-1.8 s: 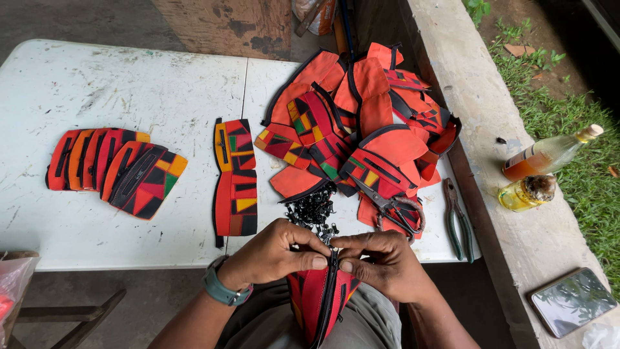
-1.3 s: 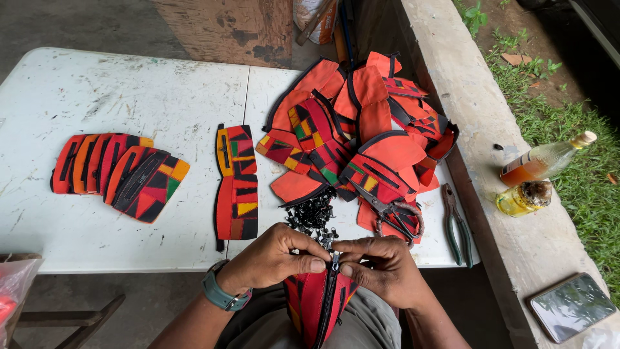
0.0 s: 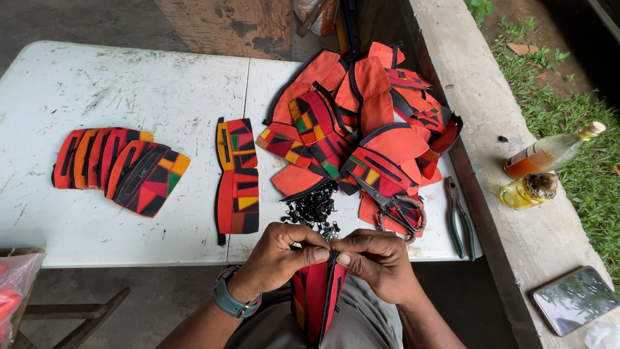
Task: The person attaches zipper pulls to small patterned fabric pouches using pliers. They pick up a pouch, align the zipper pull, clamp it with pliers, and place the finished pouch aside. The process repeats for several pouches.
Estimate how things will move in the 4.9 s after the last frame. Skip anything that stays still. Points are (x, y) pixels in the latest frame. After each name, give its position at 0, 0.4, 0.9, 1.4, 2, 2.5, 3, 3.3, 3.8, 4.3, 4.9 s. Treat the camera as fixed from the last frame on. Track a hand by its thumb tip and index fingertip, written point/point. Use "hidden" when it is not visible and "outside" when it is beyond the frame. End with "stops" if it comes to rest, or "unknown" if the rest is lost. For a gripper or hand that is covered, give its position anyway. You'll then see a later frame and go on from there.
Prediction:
red patterned fabric pouch: (317, 297) (313, 299) (311, 297) (305, 222) (314, 228) (346, 223) (361, 193) (367, 210) (358, 214) (352, 210) (353, 226)
left hand: (326, 254)/(328, 253) (323, 258)/(325, 254) (319, 253)/(320, 249) (285, 173)/(291, 172) (304, 181)/(312, 183) (361, 190)/(358, 166) (359, 207)/(363, 180) (354, 206)/(356, 195) (345, 189)/(348, 192) (346, 190)/(348, 189) (333, 183)/(341, 180)
right hand: (343, 259)/(335, 245) (344, 273)/(350, 271) (337, 267)/(344, 259) (335, 228)/(351, 220) (332, 222)/(344, 208) (373, 184)/(375, 195) (364, 193)/(363, 187) (362, 202)/(368, 199) (352, 201)/(357, 199) (350, 195)/(356, 194) (356, 203)/(368, 199)

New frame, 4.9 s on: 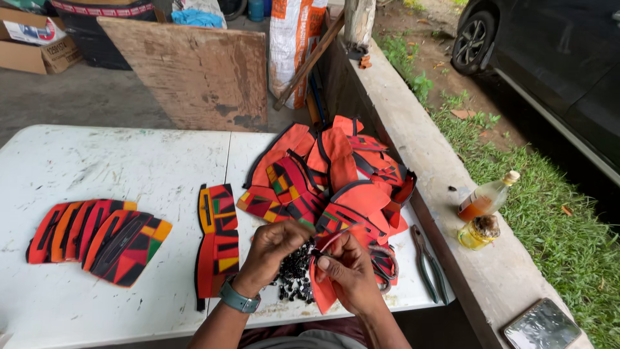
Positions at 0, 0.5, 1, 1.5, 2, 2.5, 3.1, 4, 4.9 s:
red patterned fabric pouch: (325, 276) (336, 263) (332, 257) (319, 213) (302, 218) (330, 225) (290, 205) (288, 248) hidden
green-handled pliers: (427, 262) (427, 262) (427, 262) (427, 262) (427, 262) (427, 262) (427, 262) (443, 257) (349, 253)
left hand: (304, 237)/(312, 233) (316, 245)/(318, 223) (314, 232)/(309, 223) (283, 216)/(282, 212) (267, 217)/(265, 210) (314, 220)/(310, 212) (254, 184)/(255, 188) (277, 231)/(272, 227) (302, 276)/(308, 238)
right hand: (326, 254)/(337, 249) (325, 238)/(330, 227) (329, 253)/(330, 235) (332, 255)/(330, 237) (321, 246)/(317, 242) (314, 248)/(305, 243) (311, 262)/(304, 252) (428, 286)/(432, 279) (387, 262)/(373, 237)

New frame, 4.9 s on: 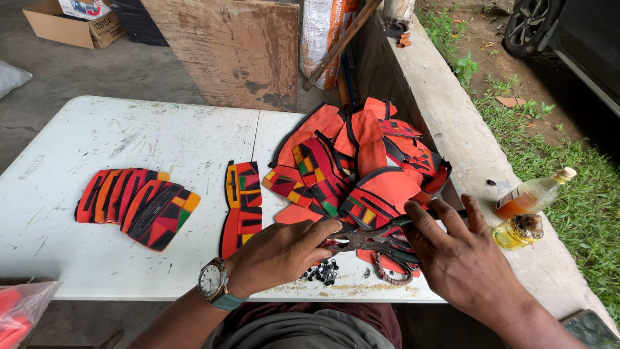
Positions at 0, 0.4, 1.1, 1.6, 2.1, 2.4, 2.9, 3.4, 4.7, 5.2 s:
red patterned fabric pouch: hidden hidden (330, 272) (303, 285) (326, 275) (328, 279) (309, 190) (314, 208) (323, 188) (325, 190)
green-handled pliers: (378, 240) (379, 245) (369, 260) (365, 267) (380, 261) (385, 282) (455, 244) (450, 245) (365, 261) (364, 269)
left hand: (328, 259)/(336, 222) (325, 255)/(341, 227) (310, 275)/(317, 266) (308, 283)/(323, 264) (317, 275)/(324, 260) (315, 280)/(323, 259) (295, 195)/(293, 174) (313, 217)/(308, 195) (330, 208)/(324, 187) (340, 215)/(337, 200)
right hand: (419, 254)/(405, 227) (425, 263)/(413, 241) (403, 271)/(393, 251) (389, 280)/(386, 259) (402, 279)/(409, 267) (410, 298)/(409, 284) (445, 266)/(457, 271) (441, 266)/(457, 259) (379, 304)/(367, 270) (379, 314)/(358, 274)

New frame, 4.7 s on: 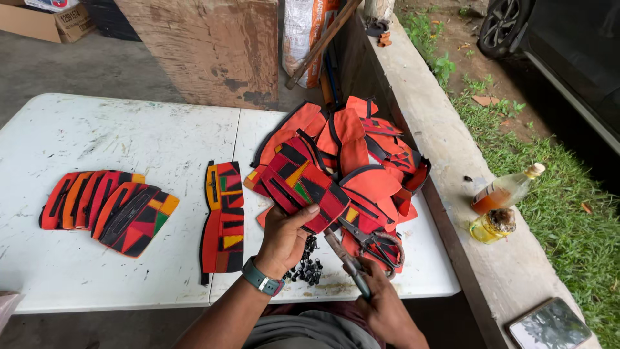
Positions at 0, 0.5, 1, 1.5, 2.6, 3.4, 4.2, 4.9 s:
red patterned fabric pouch: (304, 190) (307, 192) (312, 204) (315, 230) (149, 233) (157, 234) stops
patterned fabric pouch with yellow stripe: (223, 216) (223, 216) (223, 216) (223, 216) (223, 216) (267, 147) (322, 203) (317, 199)
green-handled pliers: (348, 262) (349, 270) (343, 281) (335, 299) (422, 244) (430, 256) stops
left hand: (312, 209)/(306, 189) (322, 216)/(319, 201) (323, 228)/(320, 213) (324, 259)/(321, 246) (214, 236)/(184, 235) (243, 169)/(242, 148) (308, 219)/(312, 212) (307, 221)/(300, 201)
right hand: (363, 304)/(350, 270) (362, 314)/(341, 274) (338, 306)/(333, 293) (326, 326)/(333, 326) (415, 262)/(430, 254) (323, 244)/(282, 259) (365, 191)/(334, 194) (325, 228)/(325, 208)

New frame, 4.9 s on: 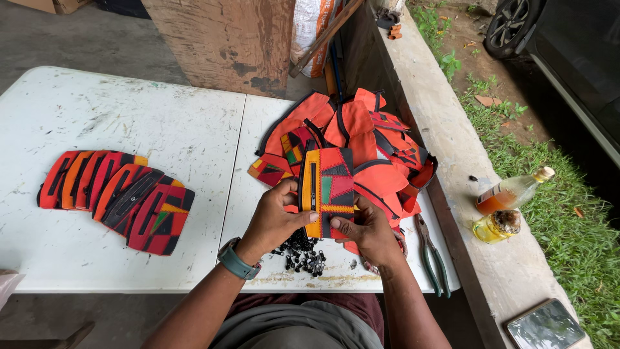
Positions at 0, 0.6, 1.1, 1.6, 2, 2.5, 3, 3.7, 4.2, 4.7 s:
patterned fabric pouch with yellow stripe: (327, 193) (327, 198) (327, 218) (321, 218) (304, 198) (298, 227) (326, 258) (332, 265) (220, 251) (238, 252)
scissors with wrapped handles: (374, 252) (374, 252) (374, 252) (374, 252) (374, 252) (387, 249) (412, 275) (392, 270) (411, 235) (411, 255)
left hand: (317, 215)/(310, 194) (315, 216)/(309, 200) (314, 205)/(296, 192) (305, 191)/(306, 193) (284, 171)/(285, 174) (306, 195)/(298, 197) (352, 232)/(363, 218) (362, 243)/(366, 229) (238, 205)/(231, 198) (233, 229)/(230, 221)
right hand: (333, 222)/(333, 203) (321, 232)/(329, 204) (316, 245)/(327, 217) (320, 251)/(326, 223) (426, 264)/(436, 251) (383, 263)/(388, 252) (368, 278)/(366, 266) (367, 280)/(370, 288) (405, 251)/(416, 240) (324, 254)/(328, 249)

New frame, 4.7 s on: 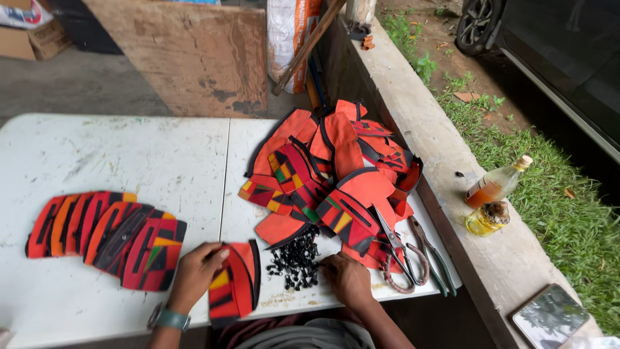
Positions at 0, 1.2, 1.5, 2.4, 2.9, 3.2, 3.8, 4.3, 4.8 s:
patterned fabric pouch with yellow stripe: (233, 279) (303, 312) (311, 302) (302, 316) (292, 278) (259, 269) (313, 322) (317, 332) (317, 327)
small black zipper pull: hidden (331, 245) (331, 237) (328, 260) (248, 222) (184, 192) (313, 275) (319, 287) (324, 282)
left hand: (226, 257)/(223, 249) (318, 286)/(318, 282) (326, 267)/(323, 263) (327, 266)/(322, 264) (284, 233)/(288, 230) (195, 206)/(198, 198) (307, 274)/(311, 275) (312, 290)/(315, 293) (316, 289)/(317, 287)
right hand: (321, 270)/(324, 264) (347, 242)/(343, 236) (347, 235)/(343, 229) (335, 263)/(339, 249) (333, 319)/(329, 277) (353, 285)/(343, 280) (328, 282)/(321, 260) (326, 297)/(312, 265) (335, 290)/(326, 270)

